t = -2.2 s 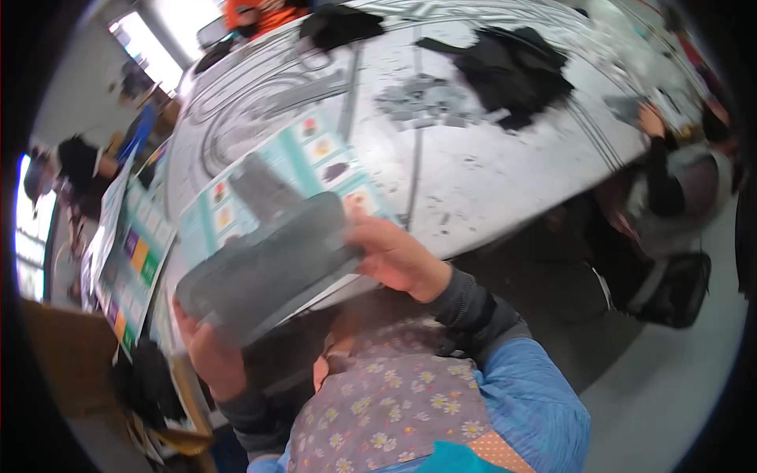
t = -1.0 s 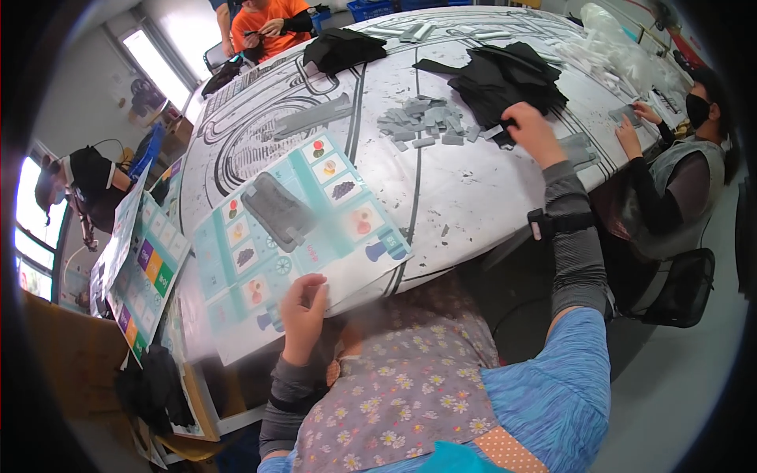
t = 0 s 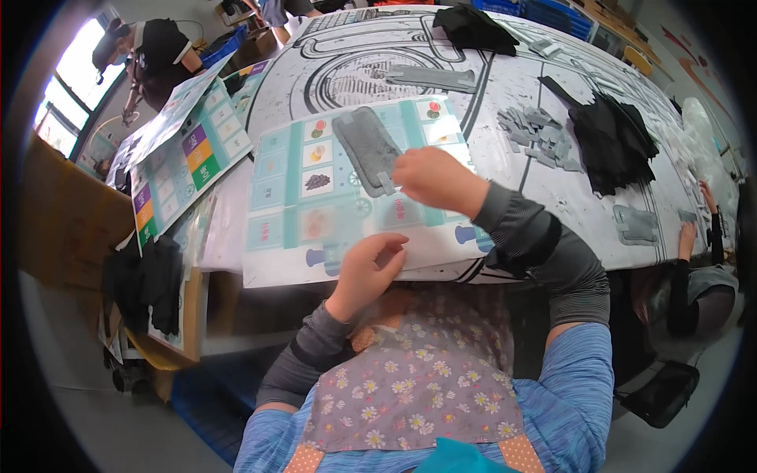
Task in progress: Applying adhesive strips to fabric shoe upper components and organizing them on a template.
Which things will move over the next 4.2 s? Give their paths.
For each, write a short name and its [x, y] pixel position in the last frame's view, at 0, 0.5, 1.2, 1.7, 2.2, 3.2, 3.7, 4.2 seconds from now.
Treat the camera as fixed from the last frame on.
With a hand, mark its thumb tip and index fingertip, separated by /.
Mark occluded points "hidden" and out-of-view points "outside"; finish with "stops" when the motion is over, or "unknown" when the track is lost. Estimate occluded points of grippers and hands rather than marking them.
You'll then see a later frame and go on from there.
grey padded fabric piece: [368, 149] [373, 150] [409, 176] [461, 201] [463, 203] [465, 212] [466, 210] [468, 205]
left hand: [401, 257]/[403, 241] [409, 257]/[411, 246] [412, 260]/[414, 248] [411, 259]/[413, 250] [407, 270]/[412, 258] [382, 282]/[405, 264] [388, 284]/[396, 270] [382, 278]/[404, 265]
right hand: [407, 186]/[411, 183] [405, 202]/[400, 193] [468, 206]/[471, 202] [522, 229]/[521, 226] [523, 237]/[530, 235] [530, 255]/[537, 255] [531, 252]/[539, 254] [535, 238]/[543, 225]

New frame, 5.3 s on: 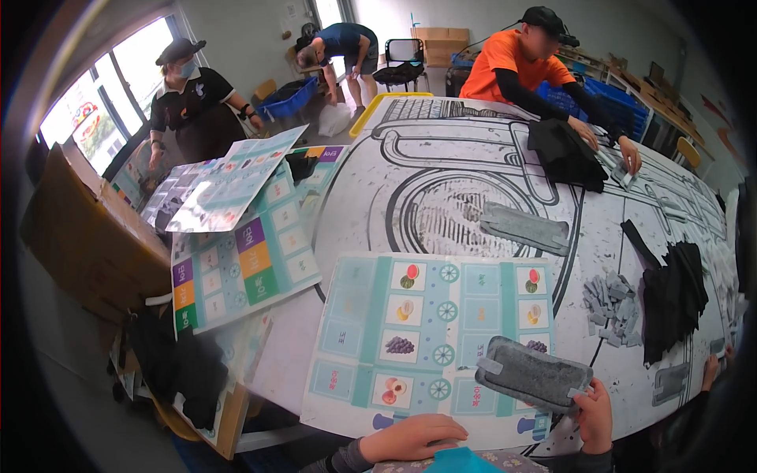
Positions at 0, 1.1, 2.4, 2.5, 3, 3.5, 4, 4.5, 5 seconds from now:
grey padded fabric piece: [533, 375] [532, 372] [532, 372] [532, 372] [530, 372] [535, 363] [537, 368] [538, 367] [550, 374]
right hand: [576, 397]/[584, 375] [607, 399]/[609, 402] [592, 387]/[596, 388] [591, 386]/[595, 386] [582, 393]/[585, 395] [588, 379]/[598, 366] [592, 384]/[596, 369] [582, 381]/[594, 358] [595, 389]/[605, 360]

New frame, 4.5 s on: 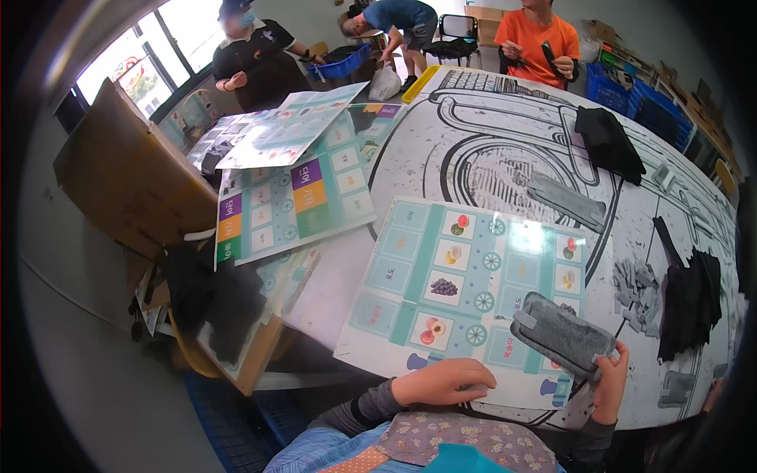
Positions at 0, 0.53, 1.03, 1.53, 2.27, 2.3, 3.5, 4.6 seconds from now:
grey padded fabric piece: [563, 336] [573, 345] [621, 373] [626, 377] [622, 392] [622, 393] [628, 381] [628, 381]
left hand: [482, 395]/[491, 386] [482, 395]/[491, 386] [478, 398]/[487, 389] [469, 390]/[477, 382] [471, 390]/[482, 381] [474, 390]/[485, 381] [480, 394]/[489, 385] [347, 319]/[341, 304]
right hand: [601, 359]/[614, 340] [611, 370]/[624, 345] [648, 395]/[665, 372] [649, 398]/[663, 387] [653, 385]/[671, 372] [657, 391]/[674, 378] [578, 344]/[576, 351] [587, 341]/[584, 344]

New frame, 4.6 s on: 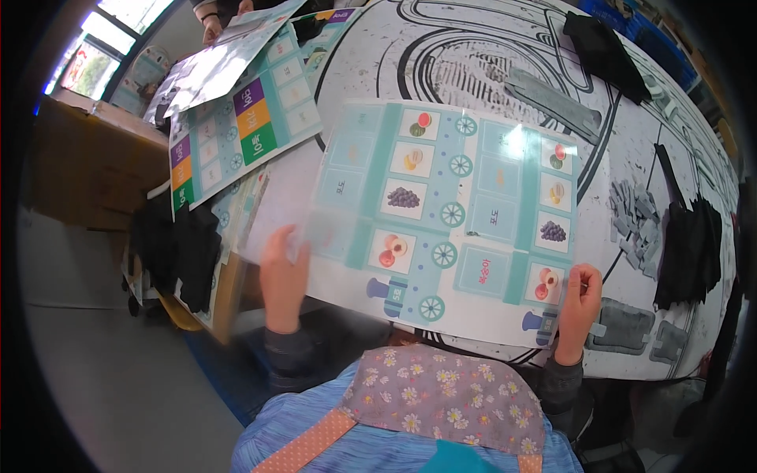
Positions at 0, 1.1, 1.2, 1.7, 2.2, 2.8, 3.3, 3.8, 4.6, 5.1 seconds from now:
teal laminated fruit picture sheet: [445, 218] [410, 174] [407, 171] [318, 133] [259, 144] [254, 140] [239, 143] [252, 127] [219, 149] [219, 149]
left hand: [303, 245]/[295, 229] [273, 262]/[261, 233] [273, 262]/[263, 236] [250, 252]/[245, 233] [232, 234]/[226, 223] [223, 239]/[217, 229] [225, 230]/[219, 220] [233, 196]/[234, 188] [247, 223]/[228, 213] [343, 236]/[343, 223]
right hand: [578, 272]/[575, 275] [573, 268]/[574, 263] [579, 271]/[578, 264] [568, 271]/[564, 273] [560, 275]/[558, 278] [556, 278]/[556, 281] [553, 278]/[553, 282] [553, 281]/[555, 284] [553, 279]/[558, 285] [563, 281]/[563, 288]

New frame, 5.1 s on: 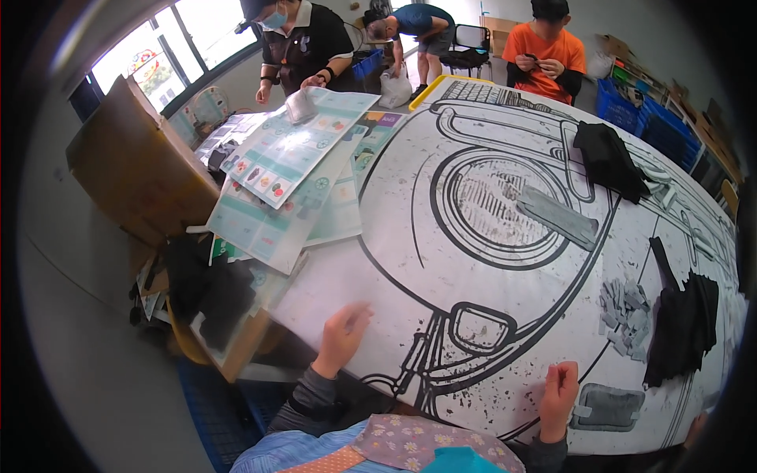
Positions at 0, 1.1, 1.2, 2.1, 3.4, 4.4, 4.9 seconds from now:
right hand: [552, 369]/[552, 375] [552, 364]/[550, 375] [553, 365]/[553, 377] [556, 366]/[548, 381] [536, 371]/[537, 373] stops

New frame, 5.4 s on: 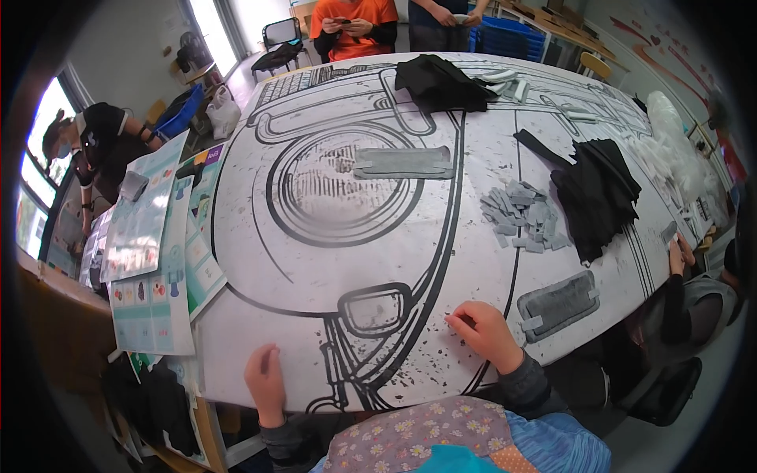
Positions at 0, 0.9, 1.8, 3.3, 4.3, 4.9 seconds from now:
right hand: [450, 321]/[459, 321] [447, 323]/[456, 323] [446, 324]/[453, 322] [446, 323]/[454, 324] [449, 325]/[456, 322] [455, 162]/[462, 160]

